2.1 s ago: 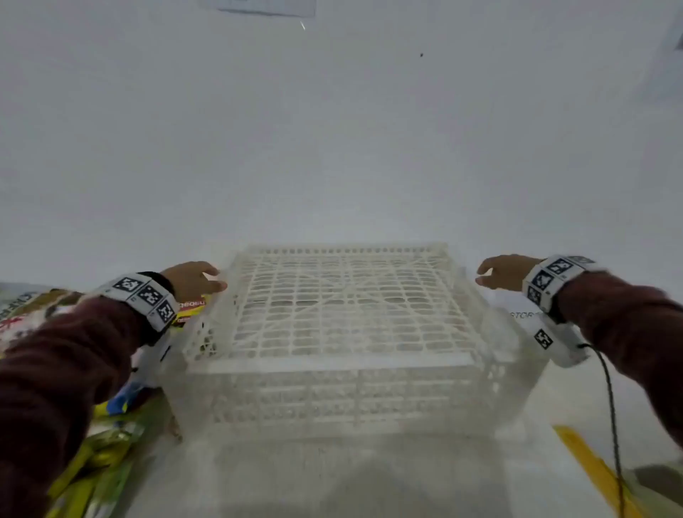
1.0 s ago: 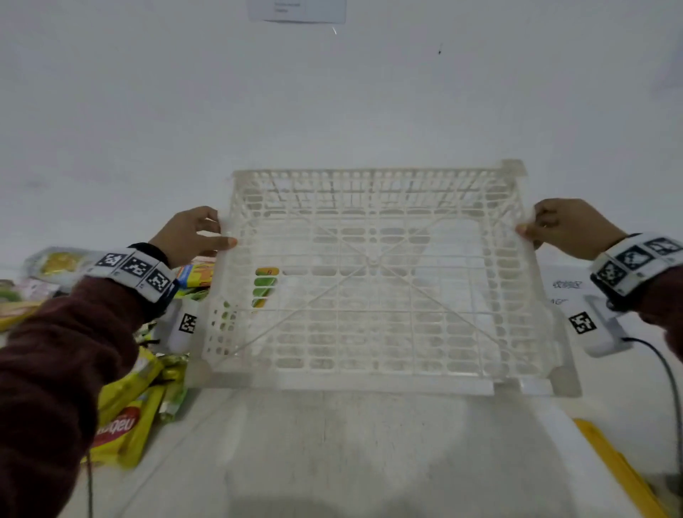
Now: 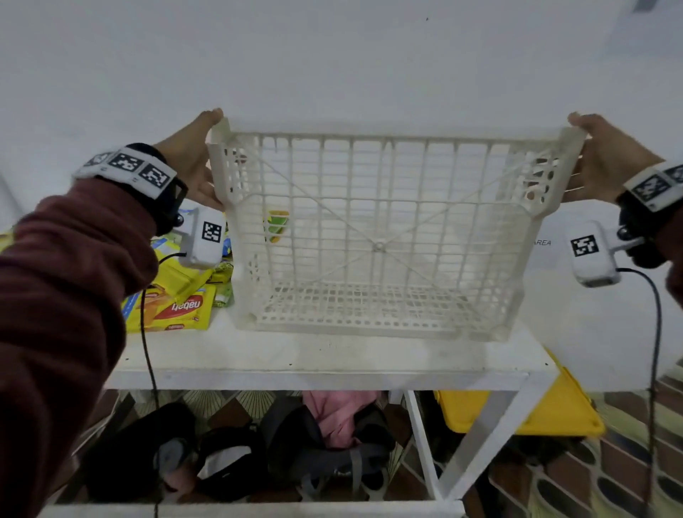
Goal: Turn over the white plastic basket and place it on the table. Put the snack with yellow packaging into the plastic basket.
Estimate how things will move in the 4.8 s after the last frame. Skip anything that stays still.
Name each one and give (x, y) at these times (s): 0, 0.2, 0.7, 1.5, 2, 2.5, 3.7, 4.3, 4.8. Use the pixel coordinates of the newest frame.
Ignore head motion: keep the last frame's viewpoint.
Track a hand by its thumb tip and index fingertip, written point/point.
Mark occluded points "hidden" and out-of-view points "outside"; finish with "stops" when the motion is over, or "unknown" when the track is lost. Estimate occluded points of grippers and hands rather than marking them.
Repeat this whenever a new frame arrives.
white plastic basket: (384, 230) (385, 229) (399, 175) (390, 278) (385, 284) (383, 293) stops
yellow Nabati wafer pack: hidden hidden hidden (79, 278) (79, 278) (79, 278) (89, 276) (25, 325) (30, 311)
yellow Nabati wafer pack: (176, 272) (176, 272) (176, 272) (176, 272) (176, 272) (176, 272) (180, 269) (168, 304) (160, 303)
yellow Nabati wafer pack: (171, 310) (171, 310) (171, 310) (171, 310) (171, 310) (171, 310) (171, 310) (171, 310) (159, 328)
left hand: (228, 112)/(251, 163) (221, 116)/(240, 147) (240, 136)/(246, 147) (274, 307)/(253, 246) (267, 329)/(249, 271) (212, 304)/(207, 276) (77, 278)/(79, 254) (3, 308)/(73, 304) (43, 303)/(50, 293)
right hand: (560, 106)/(539, 154) (569, 116)/(549, 141) (573, 152)/(578, 154) (519, 333)/(515, 292) (516, 341)/(508, 308) (582, 339)/(556, 300) (160, 272)/(191, 239) (149, 305)/(167, 282) (140, 311)/(159, 275)

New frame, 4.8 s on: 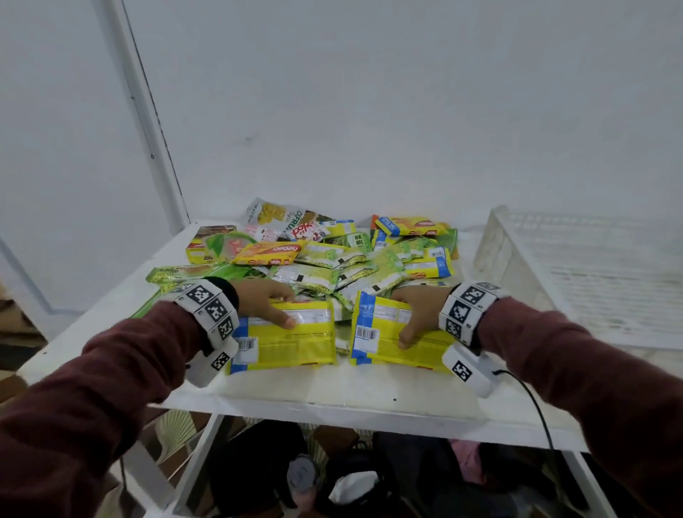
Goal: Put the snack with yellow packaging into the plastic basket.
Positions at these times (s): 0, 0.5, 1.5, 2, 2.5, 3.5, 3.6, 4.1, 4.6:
yellow Nabati wafer pack: (286, 336) (462, 189) (628, 338) (637, 343) stops
yellow Nabati wafer pack: (283, 363) (484, 141) (644, 301) (634, 308) (630, 267) (612, 294) (613, 293) (631, 294) (616, 270)
yellow Nabati wafer pack: (403, 332) (591, 202) outside stops
yellow Nabati wafer pack: (397, 359) (544, 231) outside outside outside outside outside outside outside
left hand: (303, 329)/(288, 315) (477, 183)/(448, 167) (623, 330)/(596, 315) (611, 319)/(581, 300) (582, 275)/(577, 263) (590, 277)/(553, 276) (565, 278)/(562, 263) (570, 310)/(568, 272) (564, 298)/(539, 274)
right hand: (396, 343)/(389, 299) (584, 223)/(579, 188) outside (682, 321)/(642, 308) outside/(670, 292) (679, 268)/(661, 251) (679, 263)/(659, 246) outside/(666, 199) outside/(650, 244)

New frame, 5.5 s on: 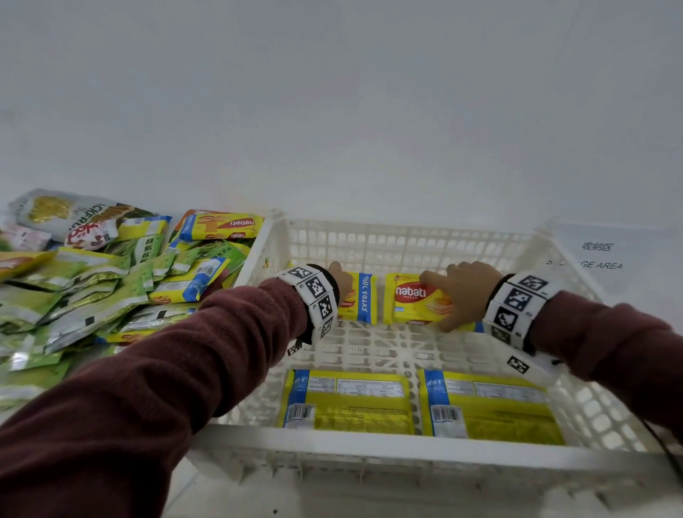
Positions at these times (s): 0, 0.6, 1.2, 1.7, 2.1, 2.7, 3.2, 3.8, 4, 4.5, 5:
yellow Nabati wafer pack: (348, 403) (348, 403) (366, 353) (350, 332) (356, 325) (356, 374) (350, 379) (347, 392) (341, 387) (354, 313) (349, 296)
yellow Nabati wafer pack: (350, 298) (328, 296) stops
yellow Nabati wafer pack: (489, 407) (489, 407) (451, 327) (455, 356) (451, 362) (456, 334) (462, 339) (446, 360) (439, 358) (438, 361) (430, 294)
left hand: (337, 298)/(341, 275) (385, 367)/(366, 342) (366, 350)/(361, 318) (341, 332)/(340, 313) (345, 340)/(344, 321) (332, 397)/(378, 331) (340, 359)/(397, 321) (337, 367)/(347, 343) (324, 369)/(332, 347) (324, 322)/(333, 280) (324, 307)/(332, 275)
right hand: (432, 329)/(417, 276) (437, 380)/(432, 353) (454, 335)/(446, 302) (528, 386)/(515, 384) (428, 383)/(427, 306) (450, 372)/(433, 303) (456, 372)/(430, 304) (455, 389)/(405, 331) (430, 388)/(391, 325) (439, 394)/(397, 329) (435, 320)/(405, 273)

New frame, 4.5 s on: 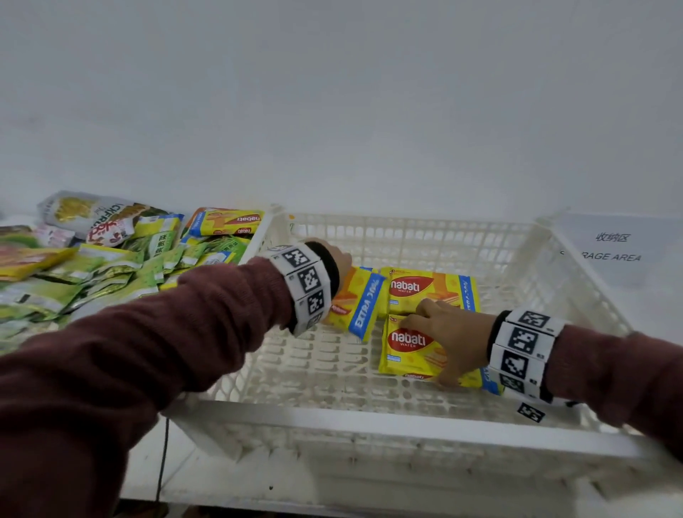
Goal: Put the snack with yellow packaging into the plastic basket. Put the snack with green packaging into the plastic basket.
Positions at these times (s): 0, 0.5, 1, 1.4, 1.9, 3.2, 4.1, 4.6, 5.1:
yellow Nabati wafer pack: (350, 302) (347, 287) (352, 285) (325, 277) stops
yellow Nabati wafer pack: (438, 351) (431, 286) (425, 285) (427, 279) stops
small bunch of green snack packets: hidden hidden (74, 289) (74, 289) (74, 289) (69, 292) (57, 255) (45, 181) (303, 229)
bunch of green snack packets: hidden hidden (126, 293) (126, 293) (126, 293) (117, 293) (119, 216) (154, 163) (400, 253)
left hand: (322, 312)/(332, 272) (324, 298)/(333, 267) (331, 296)/(338, 260) (275, 198)/(280, 155) (29, 327)/(89, 252) (57, 308)/(70, 271) (48, 269)/(30, 252) (50, 187)/(21, 178) (329, 234)/(279, 222)
right hand: (434, 382)/(395, 319) (432, 309)/(403, 264) (413, 314)/(393, 262) (327, 265)/(320, 213) (92, 304)/(89, 236) (110, 280)/(101, 265) (109, 206)/(106, 188) (143, 153)/(139, 128) (390, 245)/(380, 219)

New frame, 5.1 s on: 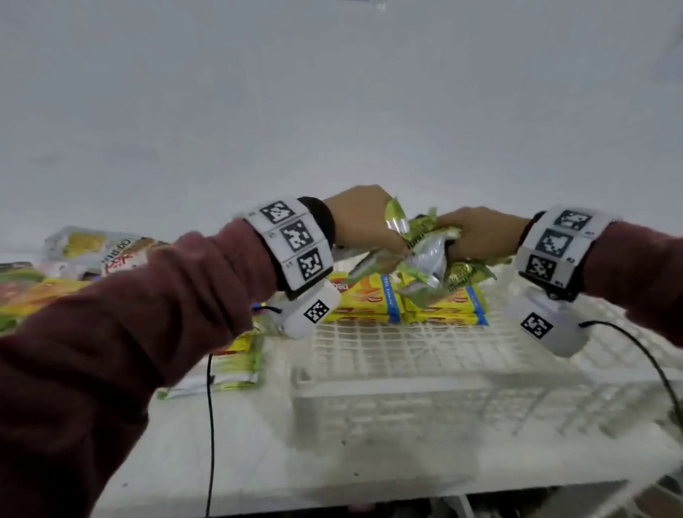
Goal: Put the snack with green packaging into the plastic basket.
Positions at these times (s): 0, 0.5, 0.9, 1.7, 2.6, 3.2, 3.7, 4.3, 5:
small bunch of green snack packets: (386, 240) (423, 354) (411, 361) hidden hidden hidden hidden hidden hidden
bunch of green snack packets: (440, 262) (484, 356) (531, 381) stops
green Pandan cake packet: hidden hidden hidden (453, 312) (434, 292) (353, 315) (342, 322) (354, 326) (354, 326)
green Pandan cake packet: hidden hidden hidden (404, 368) (380, 318) (313, 232) (322, 246) (356, 242) (450, 329)
green Pandan cake packet: hidden hidden hidden hidden (410, 352) (410, 352) (410, 352) (410, 352) (499, 333)
left hand: (406, 243)/(379, 233) (437, 367)/(461, 314) (407, 261)/(400, 234) (418, 340)/(407, 326) (374, 317)/(380, 308) (303, 223)/(319, 225) (335, 236)/(332, 240) (368, 233)/(372, 223) (441, 317)/(451, 312)
right hand: (440, 253)/(424, 235) (538, 381)/(448, 338) (442, 300)/(416, 280) (433, 305)/(418, 308) (453, 292)/(431, 289) (361, 315)/(326, 334) (351, 349)/(337, 320) (435, 356)/(403, 349) (509, 328)/(476, 326)

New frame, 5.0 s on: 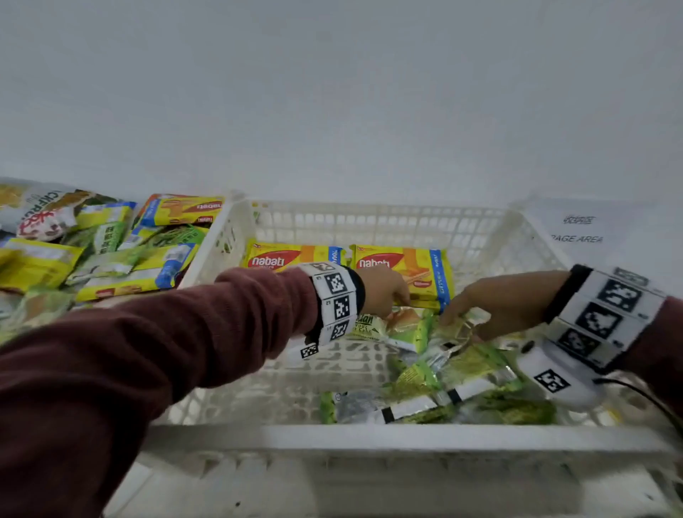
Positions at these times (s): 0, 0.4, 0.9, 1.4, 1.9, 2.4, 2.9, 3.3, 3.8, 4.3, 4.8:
green Pandan cake packet: (393, 327) (398, 334) (372, 324) stops
green Pandan cake packet: (454, 336) (447, 345) (447, 341) (450, 304) (320, 335) (269, 363) stops
green Pandan cake packet: (382, 402) (382, 402) (383, 401) (375, 327) (260, 164) (264, 188) (379, 257) (393, 354) (386, 359) (386, 342) (390, 339)
left hand: (389, 307)/(407, 300) (380, 335)/(408, 315) (402, 413)/(392, 377) (392, 341)/(372, 323) (270, 173)/(263, 144) (255, 194)/(275, 170) (365, 257)/(369, 233) (424, 334)/(409, 305) (388, 351)/(427, 346) (397, 321)/(408, 303) (391, 315)/(373, 319)
right hand: (467, 331)/(430, 323) (458, 344)/(434, 335) (458, 351)/(435, 343) (437, 294)/(435, 292) (277, 325)/(309, 306) (296, 363)/(258, 364) (419, 286)/(389, 291) (448, 302)/(424, 299) (454, 371)/(451, 361) (486, 379)/(478, 354) (496, 357)/(485, 344)

